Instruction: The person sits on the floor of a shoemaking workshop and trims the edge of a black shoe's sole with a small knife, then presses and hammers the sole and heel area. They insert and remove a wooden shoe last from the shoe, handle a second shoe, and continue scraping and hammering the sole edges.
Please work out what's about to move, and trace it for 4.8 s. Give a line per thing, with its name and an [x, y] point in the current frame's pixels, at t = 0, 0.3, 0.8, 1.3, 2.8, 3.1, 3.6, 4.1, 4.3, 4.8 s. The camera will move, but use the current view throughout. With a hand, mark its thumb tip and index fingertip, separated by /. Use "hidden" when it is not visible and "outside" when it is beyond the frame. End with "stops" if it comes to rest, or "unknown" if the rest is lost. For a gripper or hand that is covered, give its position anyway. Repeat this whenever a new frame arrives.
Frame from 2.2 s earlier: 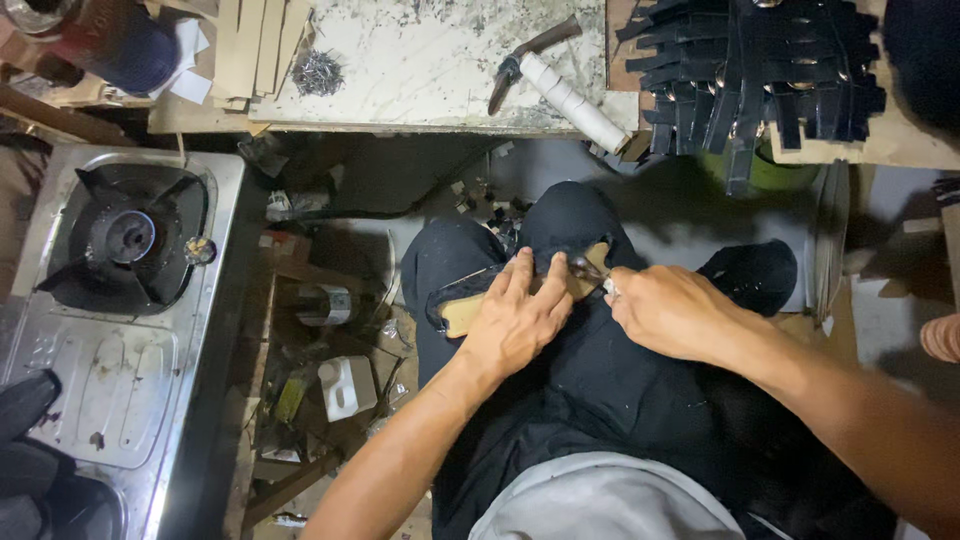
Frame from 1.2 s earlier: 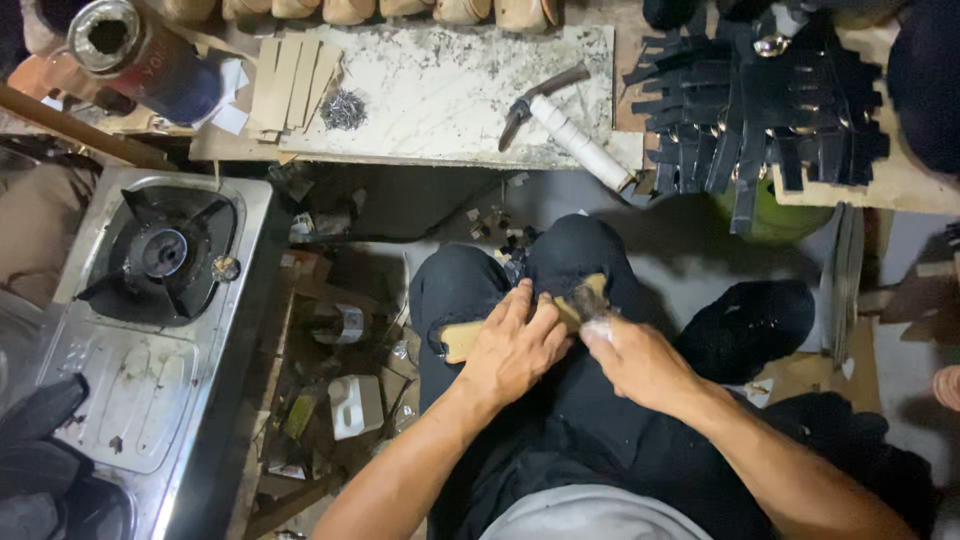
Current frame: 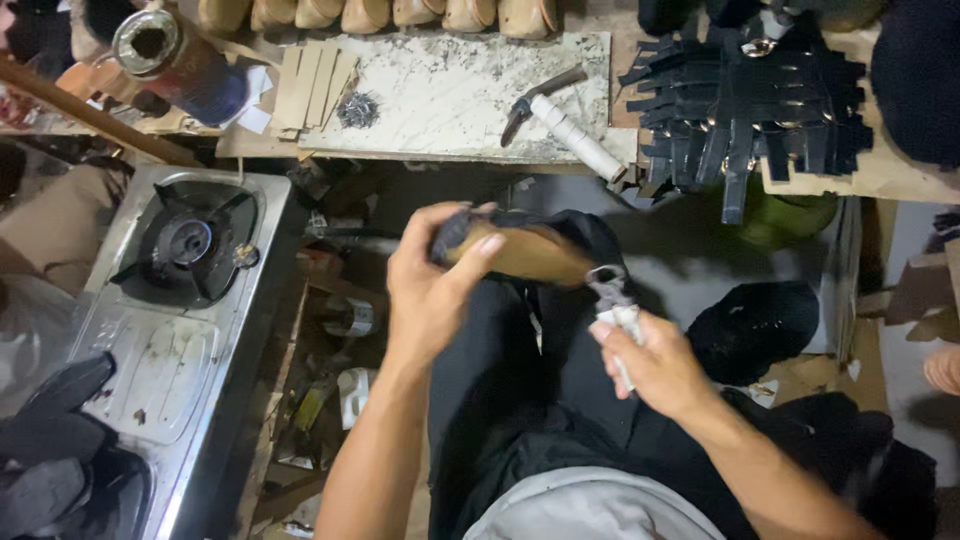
black shoe on a wooden last: [518, 249] [517, 280] [536, 278] [530, 278] [537, 273] [536, 271] [535, 276] [533, 275] [531, 278] [583, 377]
metal pincers with white-wrapped handles: [617, 312] [536, 356] [548, 360] [538, 347] [565, 343] [558, 341] [545, 323] [579, 353] [559, 317] [636, 309]
left hand: [489, 252]/[466, 226] [469, 331]/[457, 301] [503, 350]/[496, 324] [497, 339]/[487, 314] [509, 329]/[505, 295] [515, 313]/[503, 296] [498, 314]/[493, 287] [498, 321]/[492, 285] [496, 331]/[486, 287] [492, 395]/[506, 352]
right hand: [602, 330]/[606, 349] [535, 371]/[536, 378] [555, 373]/[535, 343] [538, 355]/[532, 327] [575, 353]/[566, 334] [564, 350]/[564, 342] [541, 334]/[555, 329] [532, 338]/[543, 323] [556, 334]/[563, 329] [639, 328]/[628, 322]

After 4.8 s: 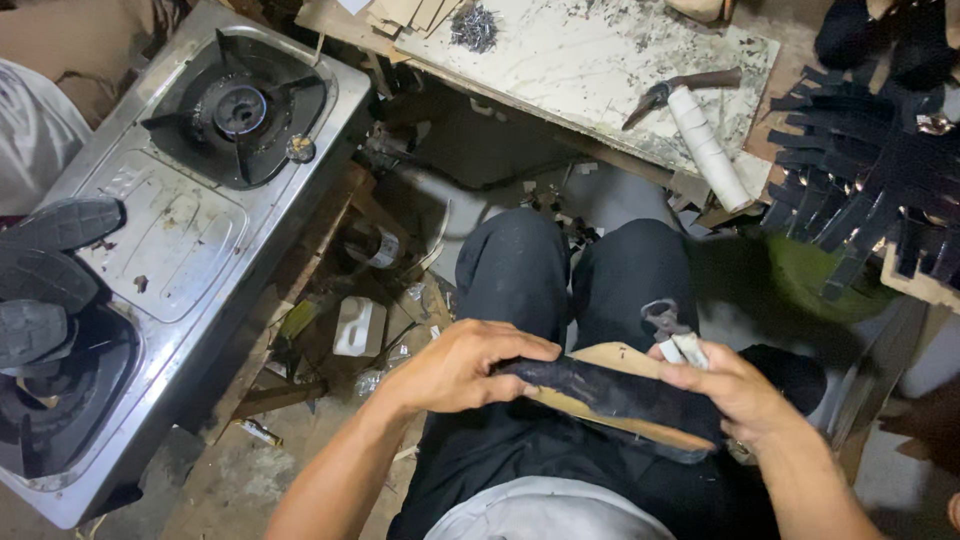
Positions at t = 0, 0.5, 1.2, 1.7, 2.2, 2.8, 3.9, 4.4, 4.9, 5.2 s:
black shoe on a wooden last: [607, 395] [559, 305] [247, 88] [431, 237] [577, 366] [599, 376] [608, 389] [585, 382] [582, 375] [582, 368]
metal pincers with white-wrapped handles: [675, 342] [636, 395] [290, 88] [518, 181] [653, 312] [654, 376] [668, 380] [646, 371] [674, 363] [621, 365]
left hand: [521, 387]/[550, 349] [495, 309]/[508, 297] [546, 323]/[555, 304] [369, 304]/[369, 243] [588, 363]/[575, 292] [603, 351]/[609, 312] [609, 362]/[627, 328] [581, 324]/[584, 307] [570, 345]/[582, 293] [580, 343]/[586, 287]
right hand: [673, 363]/[659, 351] [621, 365]/[639, 342] [322, 89]/[282, 58] [486, 217]/[489, 193] [613, 334]/[627, 311] [655, 396]/[622, 391] [664, 404]/[675, 407] [643, 390]/[646, 404] [664, 386]/[668, 359] [613, 374]/[620, 384]

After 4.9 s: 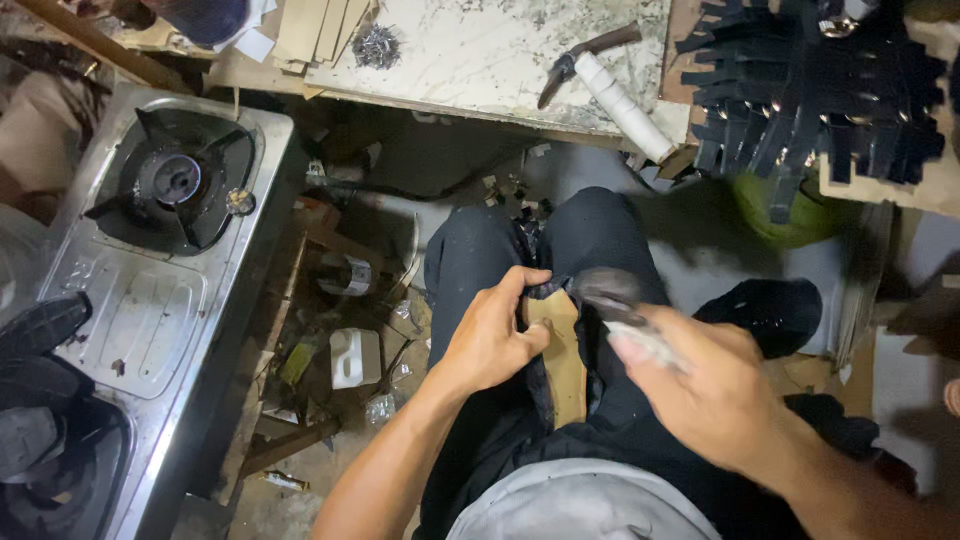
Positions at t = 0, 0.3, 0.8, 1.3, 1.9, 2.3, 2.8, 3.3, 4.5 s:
black shoe on a wooden last: [559, 354] [561, 348] [593, 342] [581, 349] [599, 353] [592, 348] [590, 349] [600, 350] [582, 355]
metal pincers with white-wrapped handles: [630, 322] [600, 335] [640, 306] [642, 320] [658, 320] [647, 325] [648, 324] [660, 324] [626, 335]
left hand: [541, 328]/[542, 276] [552, 323]/[548, 268] [608, 307]/[586, 257] [606, 308]/[608, 257] [621, 313]/[611, 263] [611, 290]/[612, 255] [612, 301]/[618, 261] [618, 301]/[618, 264] [606, 284]/[608, 277]
right hand: [624, 347]/[625, 320] [594, 346]/[605, 353] [672, 329]/[645, 297] [657, 341]/[638, 290] [691, 347]/[665, 304] [649, 345]/[648, 295] [659, 350]/[653, 289] [670, 354]/[658, 298] [633, 366]/[637, 313]

